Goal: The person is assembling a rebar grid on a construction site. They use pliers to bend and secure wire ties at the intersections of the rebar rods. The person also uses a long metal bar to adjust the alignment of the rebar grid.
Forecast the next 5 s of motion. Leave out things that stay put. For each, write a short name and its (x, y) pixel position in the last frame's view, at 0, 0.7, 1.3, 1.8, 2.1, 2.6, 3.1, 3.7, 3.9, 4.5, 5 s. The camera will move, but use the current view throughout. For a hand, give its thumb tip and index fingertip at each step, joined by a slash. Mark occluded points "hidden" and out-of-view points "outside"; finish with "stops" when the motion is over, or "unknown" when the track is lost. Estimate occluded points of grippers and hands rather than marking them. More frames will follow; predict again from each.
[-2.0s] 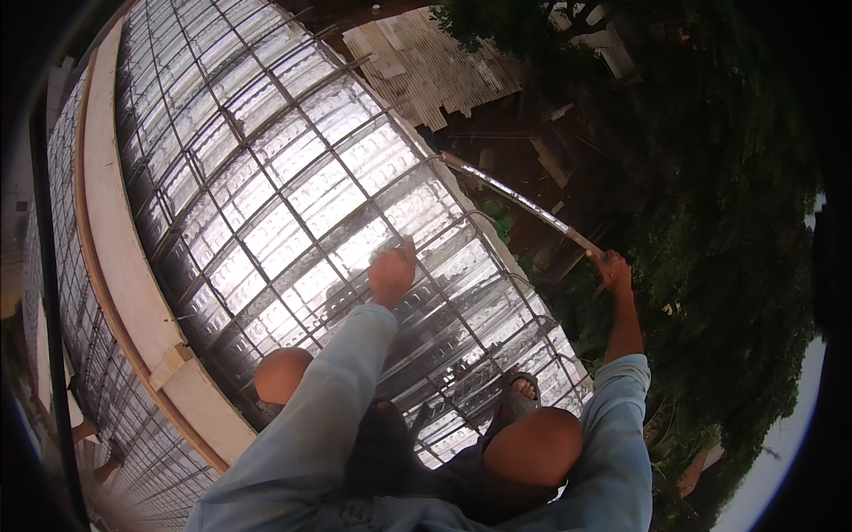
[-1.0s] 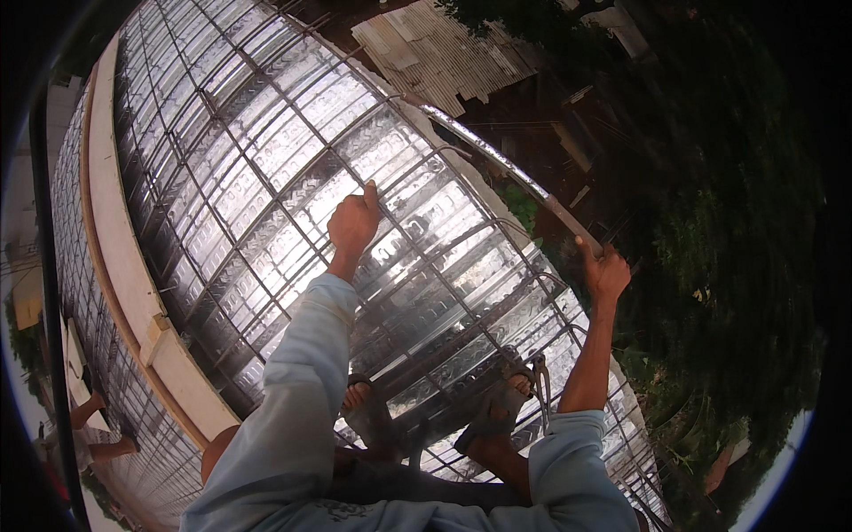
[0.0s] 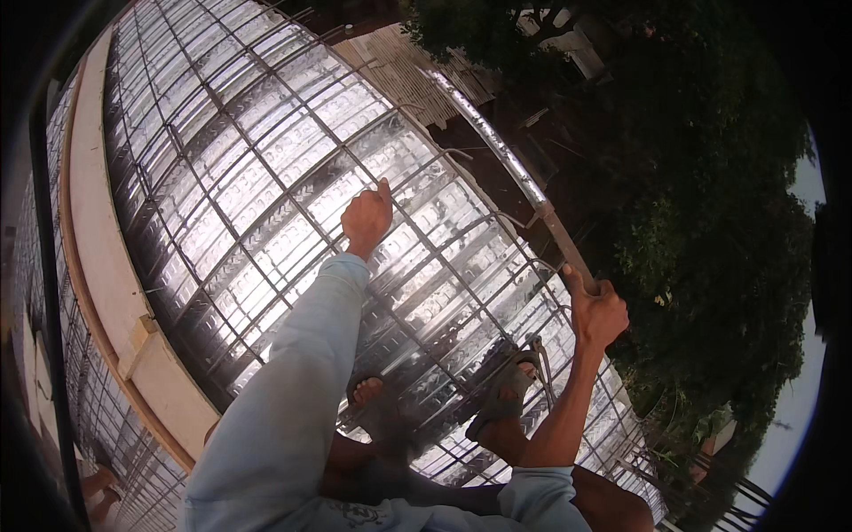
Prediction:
long metal rebar bending bar: (522, 180) (573, 57) (537, 76) (492, 110) (513, 152) (530, 155) (503, 91) (532, 113) (538, 105) (522, 77) (493, 60)
left hand: (385, 183)/(375, 206) (385, 183)/(373, 202) (379, 192)/(368, 224) (369, 200)/(363, 225) (377, 199)/(364, 224) (489, 192)/(466, 186) (554, 175)/(523, 157) (365, 168)/(344, 169) (384, 183)/(373, 193) (378, 184)/(370, 197) (378, 187)/(373, 199)
right hand: (568, 268)/(594, 295) (635, 149)/(665, 159) (564, 151)/(576, 171) (547, 168)/(564, 179) (588, 210)/(602, 214) (601, 110)/(620, 106) (501, 114)/(503, 116) (547, 159)/(550, 155) (548, 146)/(556, 145) (549, 67)/(546, 55) (514, 45)/(510, 38)

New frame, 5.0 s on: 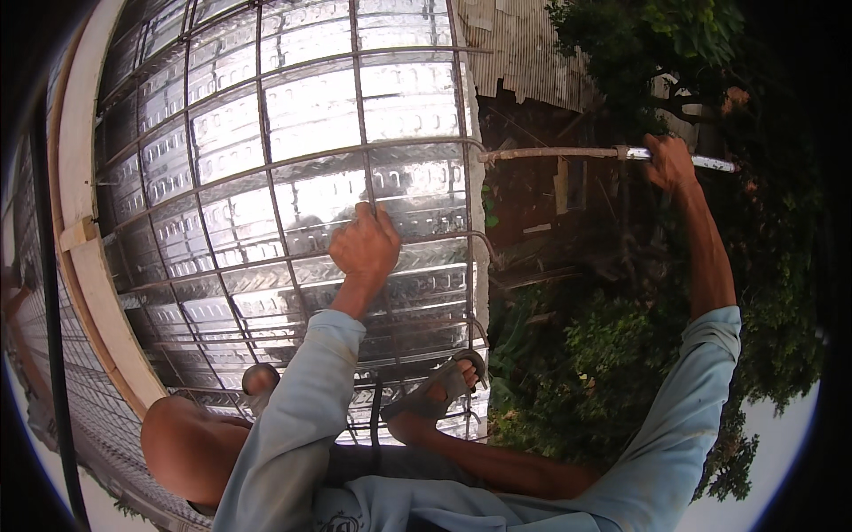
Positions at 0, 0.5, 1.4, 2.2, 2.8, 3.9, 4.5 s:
long metal rebar bending bar: (616, 153) (598, 132) (593, 176) (589, 216) (584, 236) (592, 212) (587, 195)
right hand: (650, 161)/(654, 151) (628, 131)/(624, 116) (637, 185)/(636, 175) (628, 234)/(636, 231) (618, 257)/(623, 254) (634, 230)/(640, 217) (625, 216)/(624, 202)

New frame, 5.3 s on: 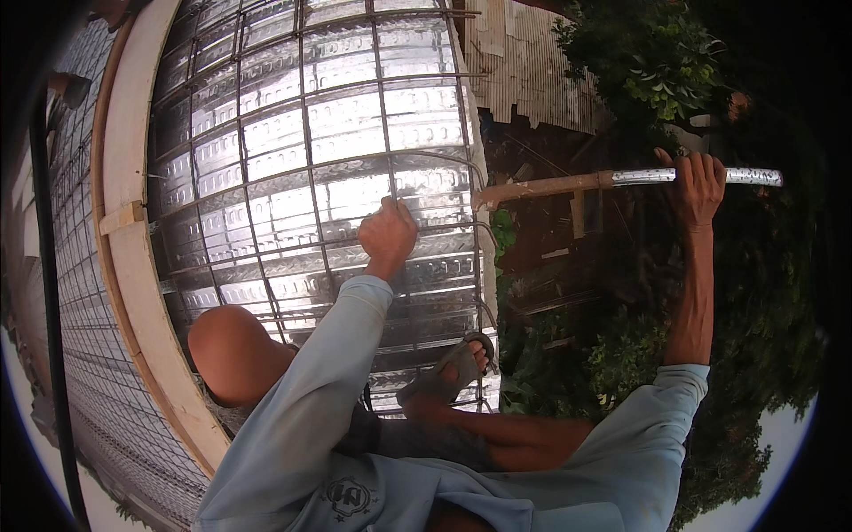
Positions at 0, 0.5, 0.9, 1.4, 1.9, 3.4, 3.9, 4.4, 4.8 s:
long metal rebar bending bar: (623, 177) (454, 176) (356, 193) (315, 174) (330, 199) stops
left hand: (402, 202)/(391, 210) (400, 226)/(388, 214) (197, 187)/(197, 185) (260, 368)/(262, 361) (333, 468)/(336, 469) (251, 344)/(247, 332) (240, 341)/(243, 340) (247, 342)/(249, 339) (249, 344)/(248, 339)
right hand: (665, 153)/(681, 167) (480, 235)/(502, 242) (362, 213)/(396, 210) (400, 206)/(415, 197) (356, 149)/(370, 140) (467, 234)/(480, 224) (391, 212)/(403, 200) (323, 204)/(336, 194) (531, 269)/(546, 271)

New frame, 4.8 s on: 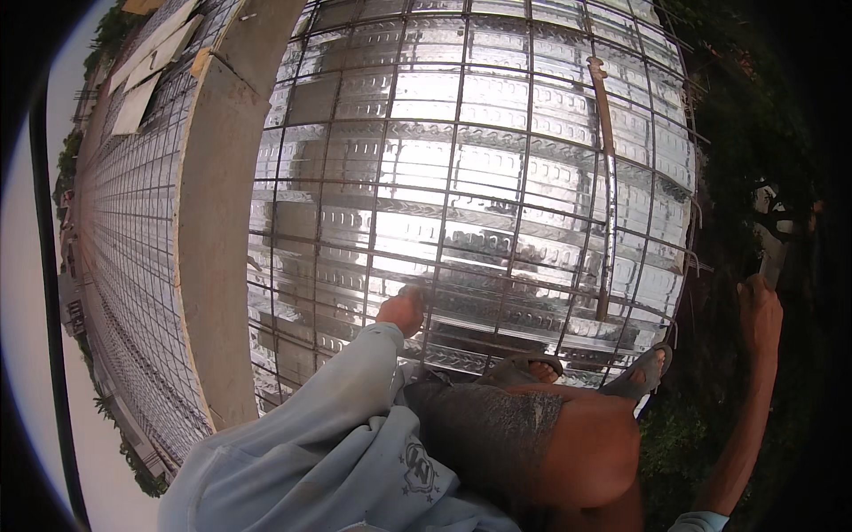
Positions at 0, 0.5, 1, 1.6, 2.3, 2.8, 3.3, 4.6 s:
left hand: (420, 302)/(415, 295) (426, 303)/(420, 297) (431, 283)/(425, 279) (526, 321)/(521, 312) (540, 320)/(537, 311) (558, 343)/(556, 334) (595, 406)/(597, 396) (681, 419)/(685, 410)
right hand: (747, 287)/(754, 290) (751, 353)/(757, 354) (685, 427)/(691, 427) (429, 507)/(414, 504) (415, 473)/(403, 463) (442, 496)/(432, 490) (458, 507)/(456, 506) (366, 525)/(355, 520)

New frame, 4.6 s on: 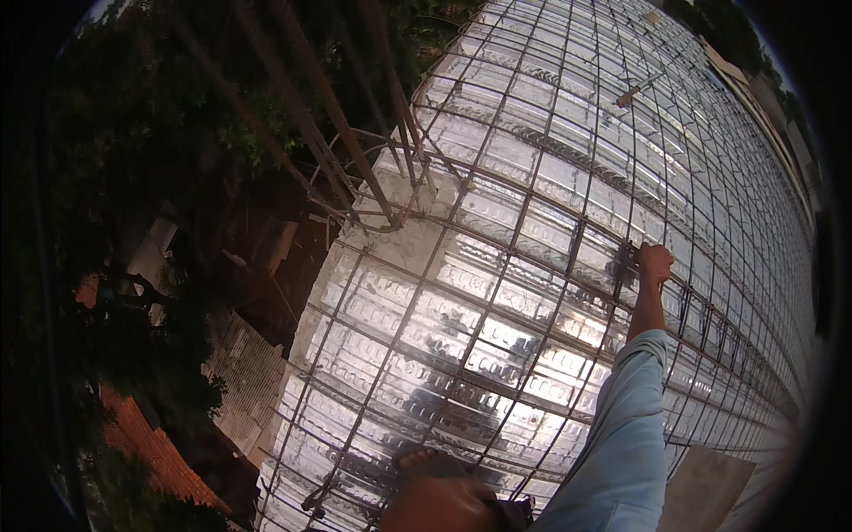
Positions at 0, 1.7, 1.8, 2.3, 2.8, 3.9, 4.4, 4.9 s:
thin tie wire: hidden (381, 372) (391, 373) (407, 409) (407, 428) (415, 426) (429, 403) (430, 386)
left hand: (228, 524)/(226, 523) (337, 433)/(351, 432) (353, 436)/(368, 438) (379, 456)/(392, 463) (386, 443)/(397, 454) (383, 449)/(395, 450) (379, 450)/(384, 457) (376, 447)/(383, 453)
right hand: (648, 246)/(661, 254) (410, 390)/(409, 368) (443, 362)/(438, 348) (445, 372)/(443, 365) (424, 403)/(428, 410) (453, 381)/(447, 388) (485, 325)/(483, 329) (499, 282)/(498, 294)

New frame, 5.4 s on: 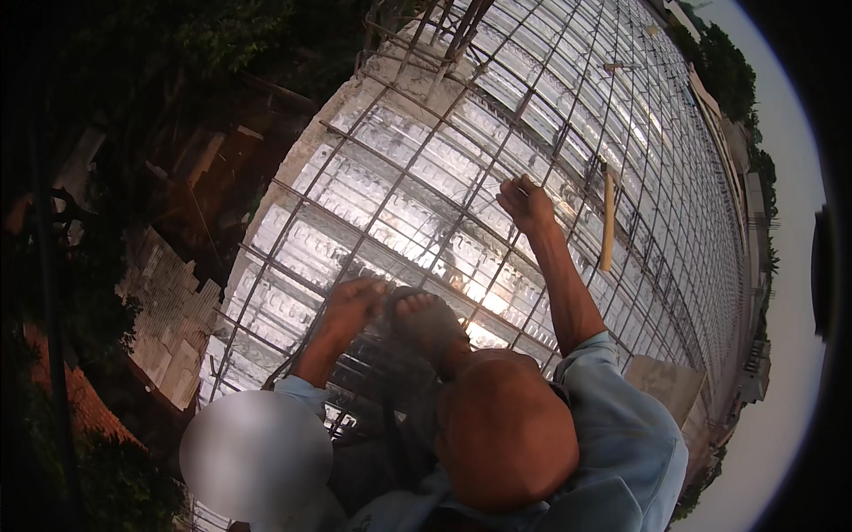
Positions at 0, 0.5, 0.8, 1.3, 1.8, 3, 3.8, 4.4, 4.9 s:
thin tie wire: (446, 239) (460, 206) (525, 194) (433, 174) (340, 296) (276, 264) (270, 294) (250, 354) (245, 431)
left hand: (381, 285)/(386, 294) (364, 285)/(363, 291) (341, 302)/(340, 305) (360, 290)/(345, 287) (292, 266)/(308, 260) (281, 278)/(300, 272) (275, 317)/(306, 336) (267, 383)/(284, 386) (207, 403)/(205, 399)
right hand: (524, 179)/(513, 178) (577, 125)/(570, 124) (718, 106)/(714, 102) (535, 72)/(548, 83) (360, 321)/(379, 324) (270, 252)/(272, 250) (253, 278)/(252, 255) (230, 347)/(244, 313) (237, 460)/(263, 425)

